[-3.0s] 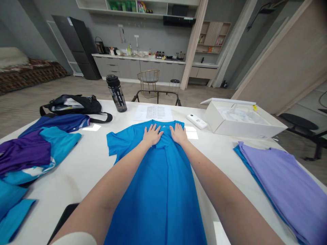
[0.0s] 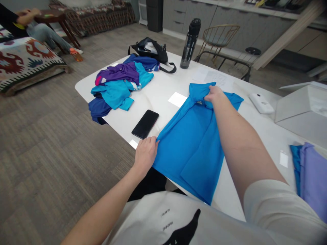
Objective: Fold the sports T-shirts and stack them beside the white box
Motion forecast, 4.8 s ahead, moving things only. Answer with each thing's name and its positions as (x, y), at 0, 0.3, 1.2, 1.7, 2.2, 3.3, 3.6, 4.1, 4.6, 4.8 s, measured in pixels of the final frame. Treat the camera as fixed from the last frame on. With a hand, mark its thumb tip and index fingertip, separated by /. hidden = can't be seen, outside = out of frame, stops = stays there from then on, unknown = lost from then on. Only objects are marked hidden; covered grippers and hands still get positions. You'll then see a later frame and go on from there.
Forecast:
blue sports T-shirt: (193, 140) (202, 140) (199, 141) (200, 140) (200, 139) (209, 135) (209, 135) (209, 143) (206, 148) (205, 148)
left hand: (158, 142)/(155, 143) (174, 152)/(170, 153) (191, 174)/(197, 170) (189, 175)/(199, 171) (191, 183)/(198, 177) (205, 176)/(214, 161) (194, 195)/(207, 176) (170, 180)/(180, 178) (162, 179)/(174, 182) (163, 179)/(174, 183)
right hand: (212, 82)/(202, 85) (220, 80)/(210, 79) (222, 98)/(226, 96) (225, 99)/(228, 95) (227, 100)/(229, 93) (210, 121)/(213, 113) (202, 157)/(201, 144) (199, 204)/(197, 190) (205, 213)/(198, 200) (207, 214)/(199, 203)

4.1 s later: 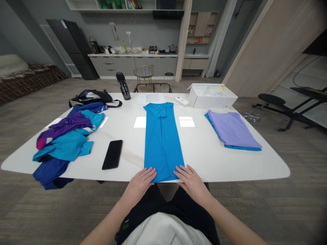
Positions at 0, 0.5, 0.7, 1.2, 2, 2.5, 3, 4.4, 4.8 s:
blue sports T-shirt: (162, 137) (162, 142) (162, 142) (161, 125) (162, 118) (162, 120) (162, 121) (164, 103) (201, 102)
left hand: (152, 181)/(158, 174) (146, 185)/(155, 179) (146, 184)/(154, 180) (152, 131)/(154, 131) (155, 98)/(155, 100) (152, 102)/(150, 98) (158, 108)/(157, 104) (155, 95)/(154, 94) (181, 86)/(176, 90)
right hand: (179, 182)/(173, 173) (183, 183)/(175, 179) (185, 182)/(176, 179) (178, 133)/(175, 132) (168, 101)/(168, 101) (169, 103)/(170, 101) (165, 106)/(168, 104) (177, 96)/(177, 94) (220, 85)/(214, 88)

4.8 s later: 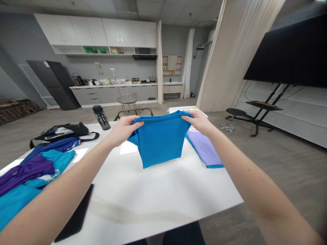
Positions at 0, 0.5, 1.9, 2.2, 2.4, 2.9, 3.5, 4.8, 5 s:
blue sports T-shirt: (161, 138) (228, 144) (215, 148) stops
purple T-shirt with pink striped sleeve: (26, 174) (26, 174) (26, 174) (26, 174) (32, 174) (26, 177) (93, 137) (154, 179) (155, 180)
left hand: (145, 122)/(144, 123) (212, 122)/(209, 124) (114, 165)/(118, 163) (35, 182)/(43, 174) (1, 190)/(4, 178) outside outside (148, 182)/(148, 172) (148, 180)/(150, 170)
right hand: (181, 116)/(179, 117) (241, 115)/(237, 117) (127, 169)/(127, 174) (74, 173)/(76, 175) (46, 176)/(47, 176) (21, 178)/(37, 163) (8, 147)/(37, 134) (154, 178)/(156, 171) (154, 182)/(162, 161)

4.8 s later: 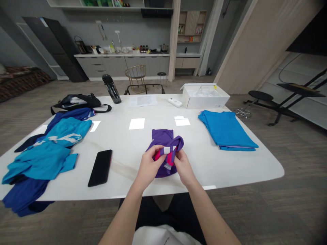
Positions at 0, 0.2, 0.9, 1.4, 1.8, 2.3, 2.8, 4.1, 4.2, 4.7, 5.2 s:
purple T-shirt with pink striped sleeve: (165, 153) (165, 154) (170, 142) (156, 128) (149, 133) (131, 129) (132, 129) hidden hidden (140, 176) (157, 141)
left hand: (166, 155)/(165, 146) (166, 153)/(169, 144) (140, 127)/(144, 125) (147, 84)/(147, 90) (149, 78)/(155, 82) (116, 58)/(123, 68) (105, 56)/(114, 66) unknown
right hand: (170, 152)/(172, 146) (172, 155)/(181, 137) (194, 111)/(190, 112) (194, 78)/(190, 85) (166, 109)/(170, 100) (155, 126)/(156, 115) (158, 114)/(159, 117) unknown

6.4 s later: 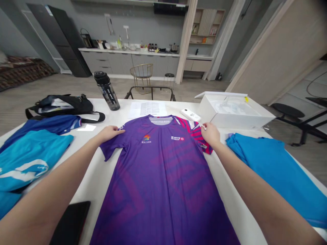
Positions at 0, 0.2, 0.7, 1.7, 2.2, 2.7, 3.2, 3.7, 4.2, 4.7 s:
purple T-shirt with pink striped sleeve: (162, 174) (163, 178) (162, 176) (163, 175) (163, 175) (163, 175) (163, 175) (162, 176) (163, 178) (163, 181)
left hand: (125, 130)/(119, 134) (117, 133)/(111, 137) (107, 131)/(102, 133) (144, 128)/(143, 122) (151, 124)/(149, 117) (162, 175)/(160, 158) outside outside outside outside
right hand: (202, 126)/(202, 126) (210, 135)/(213, 136) (218, 133)/(221, 132) (181, 126)/(182, 123) (173, 124)/(175, 118) (174, 166)/(178, 152) outside outside outside outside

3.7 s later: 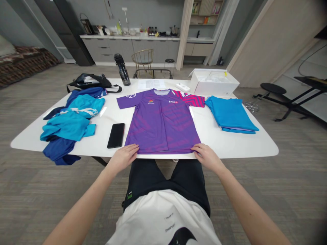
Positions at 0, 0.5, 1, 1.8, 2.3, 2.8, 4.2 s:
left hand: (137, 153)/(141, 148) (128, 151)/(131, 149) (125, 151)/(127, 148) (119, 158)/(123, 156) (153, 116)/(153, 112) (157, 109)/(156, 104) (134, 99)/(133, 96)
right hand: (195, 151)/(190, 149) (199, 151)/(197, 149) (201, 149)/(199, 148) (207, 155)/(204, 155) (178, 116)/(179, 113) (170, 108)/(174, 103) (188, 97)/(192, 95)

